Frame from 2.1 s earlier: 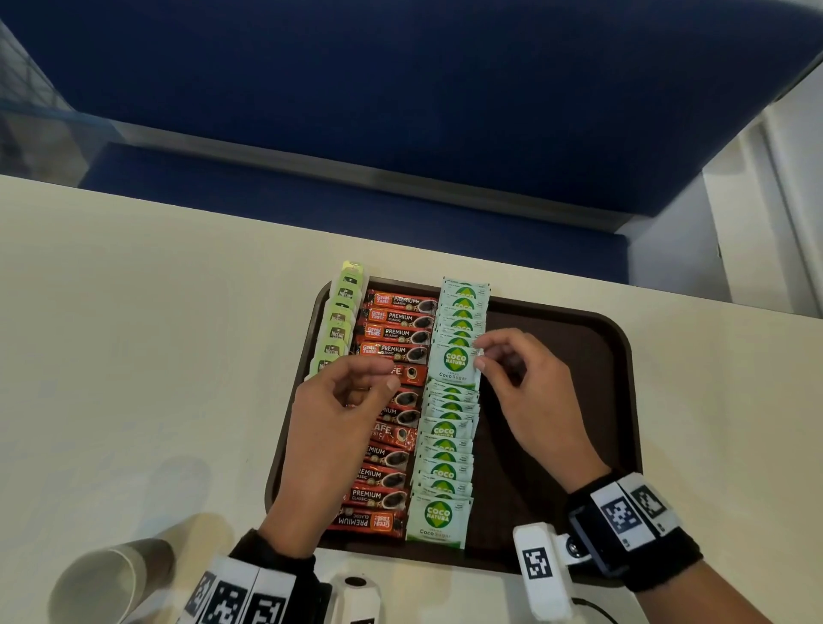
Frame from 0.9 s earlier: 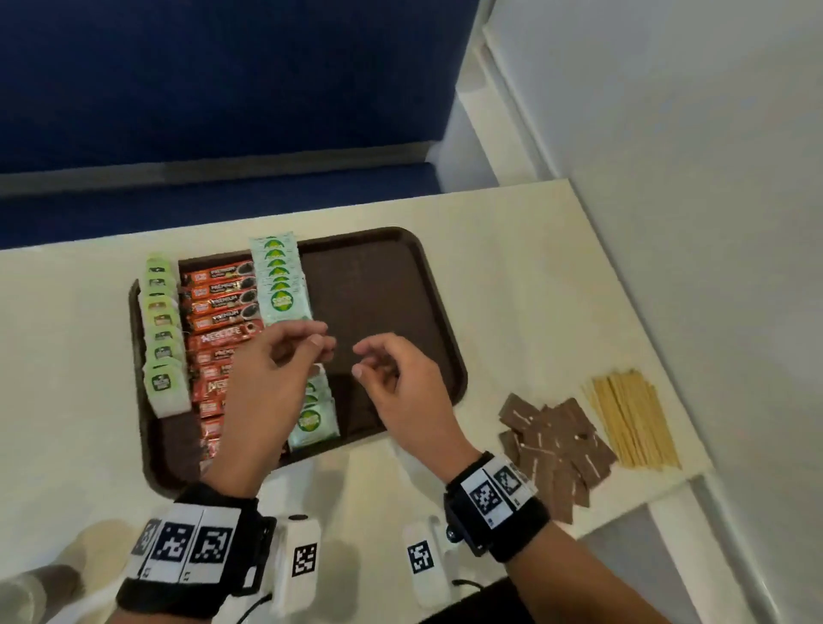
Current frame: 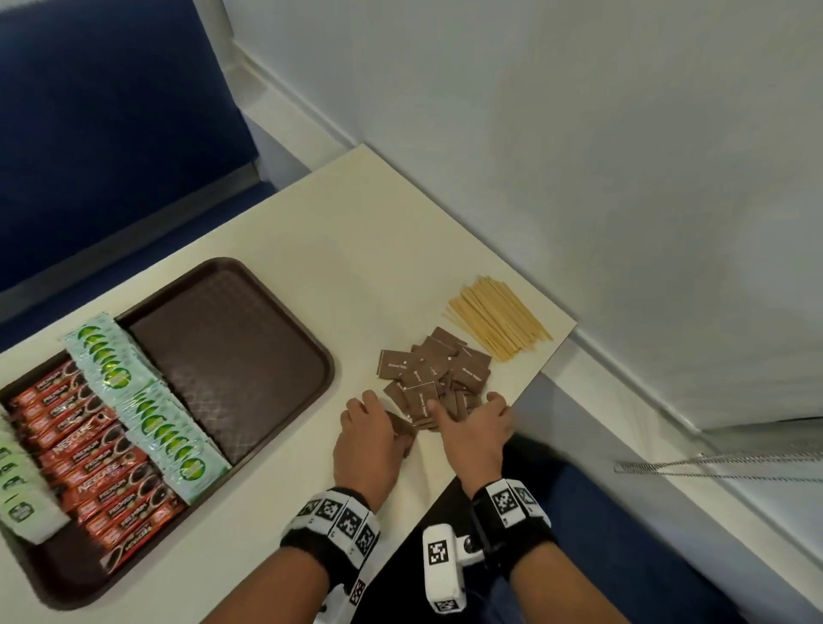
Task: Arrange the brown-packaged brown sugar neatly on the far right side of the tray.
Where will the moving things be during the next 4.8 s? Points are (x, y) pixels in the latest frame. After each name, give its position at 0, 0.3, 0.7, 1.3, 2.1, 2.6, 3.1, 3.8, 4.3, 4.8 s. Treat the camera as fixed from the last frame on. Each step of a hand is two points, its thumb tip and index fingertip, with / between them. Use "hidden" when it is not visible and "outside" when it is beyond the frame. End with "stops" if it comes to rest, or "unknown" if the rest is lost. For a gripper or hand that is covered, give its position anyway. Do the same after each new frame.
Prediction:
bunch of brown sugar packets: (431, 380) (432, 374) (425, 376) (414, 376) (368, 395) (348, 383) (343, 374) (381, 342) (351, 336) (258, 336)
left hand: (408, 437)/(379, 408) (398, 430)/(391, 416) (391, 409)/(386, 399) (379, 390)/(387, 390) (354, 366)/(365, 381) (335, 352)/(347, 371) (327, 350)/(342, 358) (351, 310)/(380, 330) (355, 326)/(353, 329) (255, 318)/(264, 319)
right hand: (432, 402)/(493, 397) (415, 401)/(480, 395) (423, 403)/(452, 395) (447, 416)/(458, 403) (404, 357)/(419, 333) (392, 390)/(405, 357) (396, 373)/(409, 362) (386, 338)/(391, 329) (345, 347)/(357, 316) (289, 324)/(260, 307)

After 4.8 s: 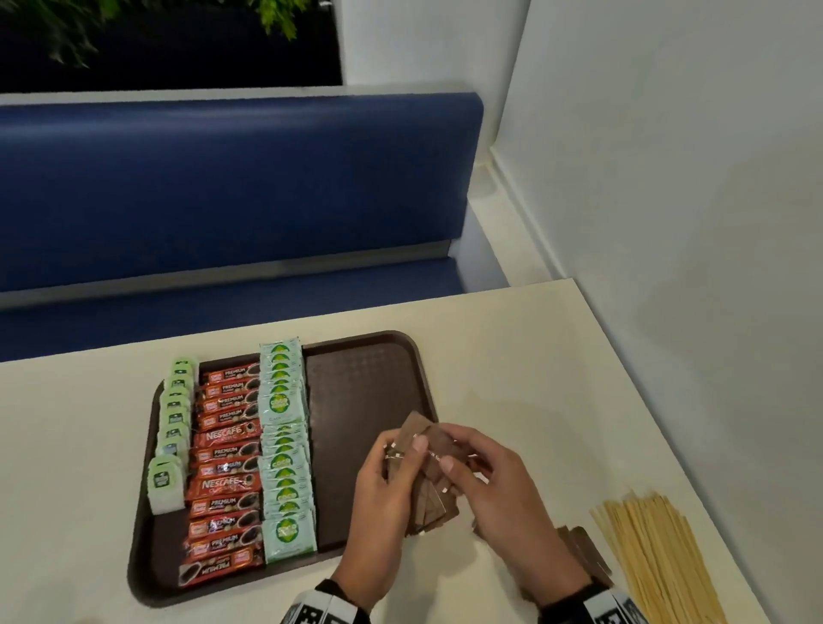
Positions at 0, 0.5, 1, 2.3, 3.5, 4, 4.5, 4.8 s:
bunch of brown sugar packets: (424, 476) (276, 427) (231, 424) (227, 426) (217, 432) (221, 430) (227, 420) (222, 426)
brown sugar packet: hidden (304, 399) (322, 348) (318, 351) (321, 363) stops
brown sugar packet: hidden (263, 396) (223, 397) (219, 397) (209, 402) (211, 400) (221, 385) (245, 370)
left hand: (420, 438)/(425, 439) (258, 398)/(261, 391) (206, 399)/(217, 392) (207, 401)/(218, 391) (195, 408)/(206, 396) (195, 403)/(212, 394) (214, 388)/(219, 379) (207, 389)/(211, 381)
right hand: (447, 462)/(432, 433) (315, 401)/(313, 396) (333, 345)/(328, 341) (324, 353)/(330, 323) (322, 371)/(322, 357) (325, 369)/(325, 355) (230, 379)/(239, 368) (254, 372)/(251, 362)

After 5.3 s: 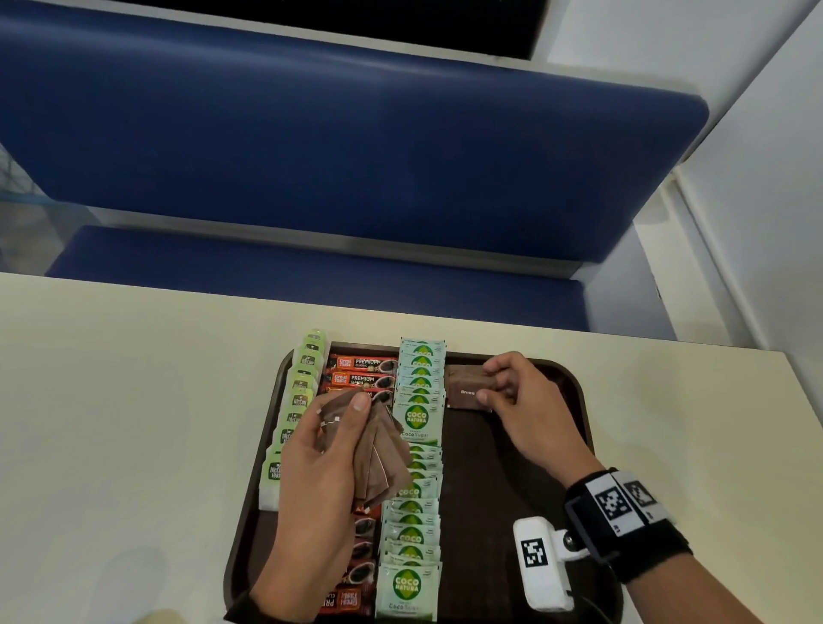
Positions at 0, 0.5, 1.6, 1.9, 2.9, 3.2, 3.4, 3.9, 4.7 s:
bunch of brown sugar packets: (370, 448) (369, 445) (381, 433) (372, 432) (347, 446) (346, 447) (346, 447) (390, 423) (387, 422)
brown sugar packet: hidden hidden (401, 435) (408, 451) (469, 404) (467, 405) (467, 406) (468, 396) (468, 396)
left hand: (360, 400)/(366, 391) (359, 399)/(361, 389) (356, 383)/(379, 389) (356, 383)/(364, 382) (326, 399)/(329, 387) (324, 399)/(328, 385) (323, 397)/(327, 386) (369, 381)/(385, 388) (427, 436)/(404, 387)
right hand: (481, 393)/(484, 373) (475, 393)/(484, 369) (384, 484)/(413, 460) (425, 447)/(434, 447) (486, 401)/(479, 390) (484, 401)/(485, 382) (482, 398)/(489, 379) (388, 473)/(423, 438) (440, 420)/(448, 410)

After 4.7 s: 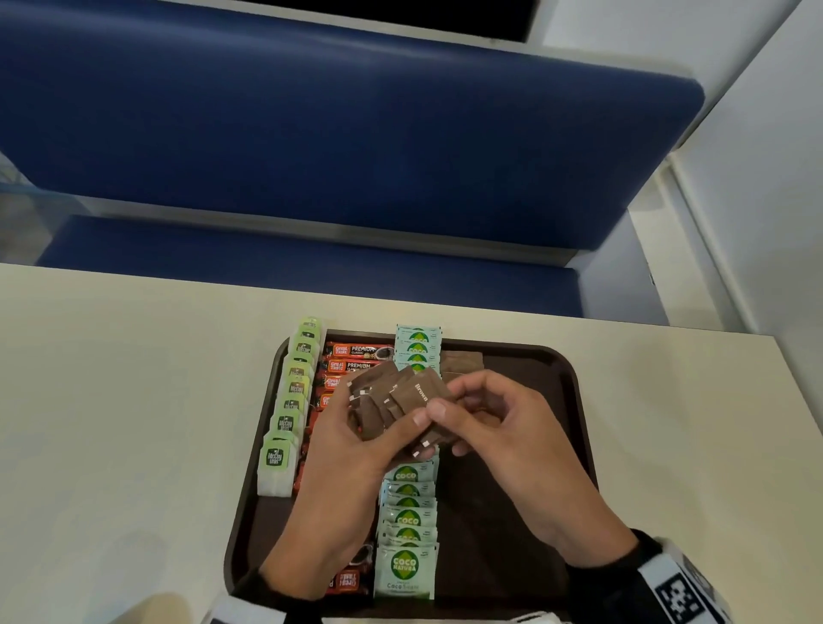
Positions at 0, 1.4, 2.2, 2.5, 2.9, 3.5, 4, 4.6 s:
bunch of brown sugar packets: (383, 407) (368, 412) (364, 414) (378, 412) (374, 406) (370, 411) (368, 412) (378, 421)
brown sugar packet: (422, 392) (467, 403) (459, 402) (459, 403) (460, 404) hidden hidden hidden
brown sugar packet: hidden hidden hidden (401, 397) (483, 380) (463, 412) (462, 412) hidden
brown sugar packet: hidden hidden hidden hidden (388, 395) (386, 402) (381, 403) (417, 403)
left hand: (424, 419)/(400, 372) (388, 418)/(372, 377) (384, 417)/(370, 379) (384, 416)/(392, 382) (384, 413)/(380, 376) (380, 419)/(373, 378) (376, 420)/(369, 379) (412, 430)/(396, 390)
right hand: (436, 403)/(444, 394) (471, 398)/(473, 382) (472, 389)/(481, 371) (419, 411)/(428, 397) (491, 386)/(494, 373) (475, 417)/(474, 400) (472, 416)/(478, 385) (429, 415)/(432, 401)

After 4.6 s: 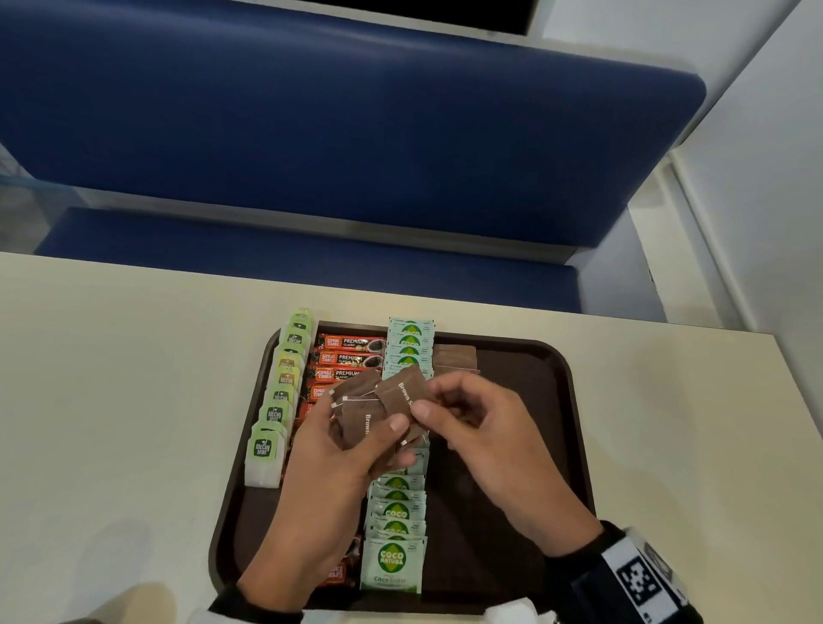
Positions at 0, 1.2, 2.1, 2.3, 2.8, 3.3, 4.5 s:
bunch of brown sugar packets: (365, 412) (355, 416) (375, 425) (381, 428) (365, 423) (361, 425) (376, 418)
brown sugar packet: (405, 394) (455, 418) hidden hidden hidden hidden hidden
brown sugar packet: hidden hidden (419, 403) (457, 389) (455, 434) (456, 426) hidden
left hand: (399, 421)/(384, 380) (364, 420)/(363, 385) (381, 412)/(390, 391) (392, 430)/(388, 396) (378, 428)/(372, 394) (375, 428)/(371, 396) (388, 417)/(388, 388)
right hand: (417, 406)/(421, 392) (460, 419)/(462, 388) (420, 421)/(428, 401) (467, 398)/(461, 378) (466, 430)/(458, 425) (466, 419)/(455, 410) (434, 420)/(432, 404)

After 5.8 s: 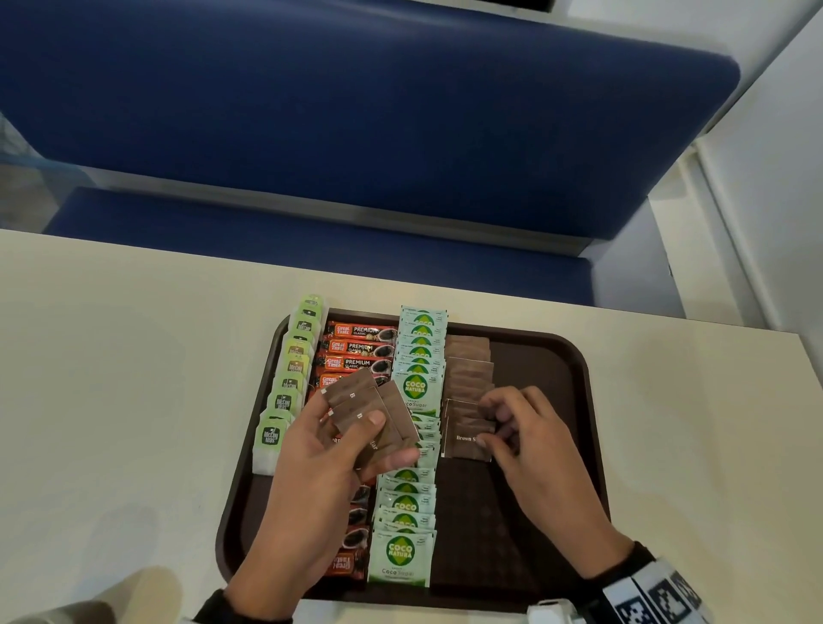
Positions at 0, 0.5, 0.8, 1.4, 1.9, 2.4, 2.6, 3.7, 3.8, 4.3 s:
bunch of brown sugar packets: (370, 412) (392, 416) (401, 410) (399, 408) (398, 410) (394, 412) (395, 419) (393, 429) stops
brown sugar packet: hidden hidden (428, 416) (482, 448) (469, 454) (467, 454) (468, 456) hidden hidden hidden
brown sugar packet: hidden hidden hidden (417, 414) (416, 416) (412, 419) (412, 424) (468, 468) stops
left hand: (377, 418)/(376, 384) (412, 421)/(400, 390) (408, 401)/(415, 378) (402, 414)/(392, 378) (402, 411)/(391, 377) (398, 415)/(390, 382) (399, 418)/(390, 388) (389, 415)/(393, 394) (388, 415)/(392, 394) (383, 417)/(388, 396)
right hand: (479, 437)/(476, 414) (441, 435)/(461, 408) (448, 421)/(454, 395) (502, 439)/(498, 435) (490, 440)/(481, 436) (486, 437)/(484, 429) (492, 433)/(493, 421) (471, 477)/(471, 448) (468, 479)/(473, 440) (464, 487)/(467, 443)

